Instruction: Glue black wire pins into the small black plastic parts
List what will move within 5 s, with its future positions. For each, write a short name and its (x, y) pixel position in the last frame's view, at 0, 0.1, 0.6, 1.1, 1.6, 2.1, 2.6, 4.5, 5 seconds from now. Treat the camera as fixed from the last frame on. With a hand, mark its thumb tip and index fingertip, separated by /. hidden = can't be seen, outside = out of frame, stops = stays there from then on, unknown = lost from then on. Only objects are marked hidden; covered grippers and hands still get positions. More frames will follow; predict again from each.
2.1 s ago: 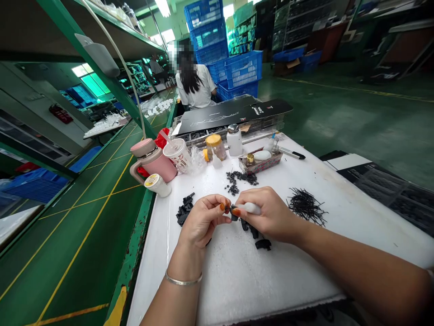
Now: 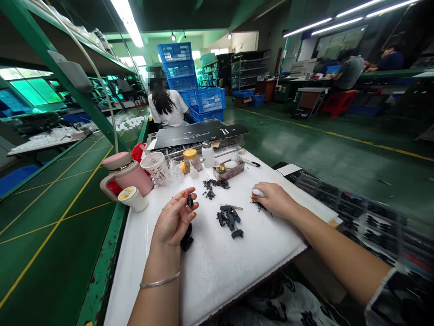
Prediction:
small white glue bottle: (258, 193) (261, 187) (226, 181) (226, 185) (224, 188) (222, 189) (227, 185) hidden hidden
small black plastic part: (190, 201) (191, 205) (194, 199) (201, 195) (195, 190) (200, 193) (204, 197) hidden hidden
left hand: (191, 197)/(193, 189) (193, 197)/(194, 189) (203, 201)/(199, 186) (206, 197)/(209, 191) (199, 197)/(200, 189) (213, 201)/(217, 194) (207, 199)/(206, 197) unknown
right hand: (256, 197)/(255, 198) (256, 191)/(256, 193) (217, 186)/(215, 188) (214, 192)/(213, 192) (214, 194)/(215, 197) (211, 196)/(214, 199) (215, 193)/(217, 195) unknown

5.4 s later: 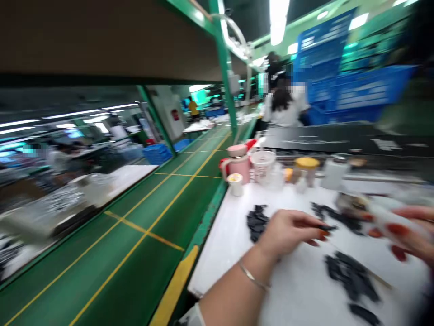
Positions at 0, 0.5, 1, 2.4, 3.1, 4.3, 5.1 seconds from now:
small white glue bottle: hidden (421, 236) (416, 236) (367, 238) (390, 236) outside (429, 240)
small black plastic part: (328, 228) (325, 229) (327, 230) (346, 245) (347, 234) (381, 231) (382, 225)
left hand: (337, 238)/(337, 229) (330, 235)/(331, 231) (329, 235)/(331, 231) (342, 244)/(351, 243) (352, 239)/(346, 235) (331, 226)/(328, 221) (308, 217)/(314, 223)

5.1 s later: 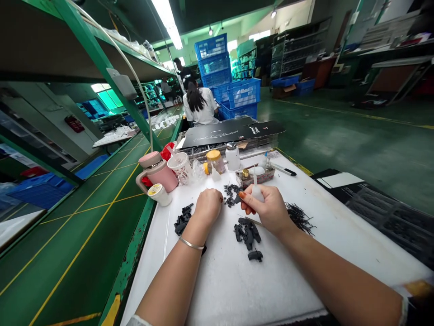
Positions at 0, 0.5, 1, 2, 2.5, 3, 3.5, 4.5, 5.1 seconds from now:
small white glue bottle: (257, 194) (253, 199) (243, 211) (242, 213) stops
small black plastic part: (240, 194) (233, 204) (226, 219) (225, 221) stops
tiny black plastic fitting: hidden (224, 199) (221, 212) (221, 215) (221, 215) (220, 216) (220, 216) hidden hidden
left hand: (219, 201)/(224, 204) (221, 199)/(219, 201) (220, 211)/(219, 207) (219, 212)/(218, 212) (212, 208)/(210, 209) (214, 211)/(213, 208) (216, 213)/(215, 210) (220, 217)/(218, 213) (220, 217)/(218, 213)
right hand: (239, 194)/(245, 205) (234, 200)/(241, 212) (226, 214)/(234, 226) stops

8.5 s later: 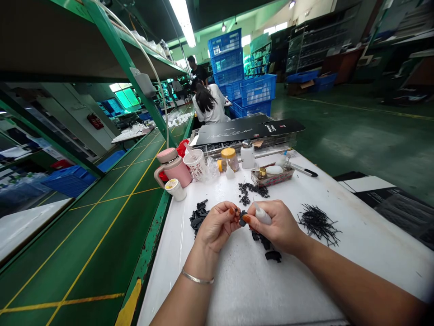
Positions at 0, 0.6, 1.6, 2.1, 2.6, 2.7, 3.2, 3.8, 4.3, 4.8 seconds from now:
small white glue bottle: (262, 216) (262, 216) (259, 226) (257, 232) (257, 230) (257, 230) (259, 228) (263, 219) (264, 213) (262, 212)
small black plastic part: (242, 219) (241, 219) (239, 218) (239, 217) (239, 217) (239, 217) (240, 217) (242, 211) stops

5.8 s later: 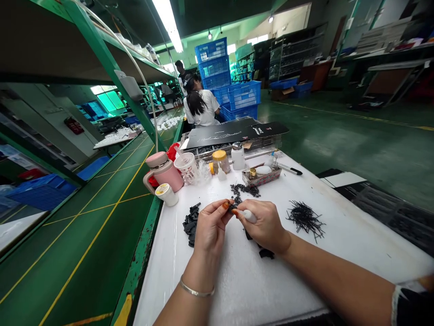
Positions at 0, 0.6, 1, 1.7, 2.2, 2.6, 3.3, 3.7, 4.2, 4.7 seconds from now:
small white glue bottle: (249, 216) (249, 218) (249, 220) (249, 220) (250, 220) (251, 218) (249, 216) (249, 220) (245, 226) (247, 228)
left hand: (228, 204)/(227, 202) (229, 206)/(228, 204) (230, 205)/(230, 203) (231, 206)/(231, 203) (234, 209)/(232, 203) (235, 211)/(233, 205) (235, 208)/(233, 201) (231, 205)/(230, 203) (229, 210)/(231, 208) (221, 204)/(219, 201)
right hand: (239, 213)/(238, 216) (239, 215)/(239, 219) (241, 216)/(240, 220) (241, 215)/(240, 219) (244, 217)/(242, 220) (245, 217)/(242, 219) (246, 213)/(241, 214) (242, 214)/(239, 217) (237, 220)/(238, 223) (237, 220)/(242, 226)

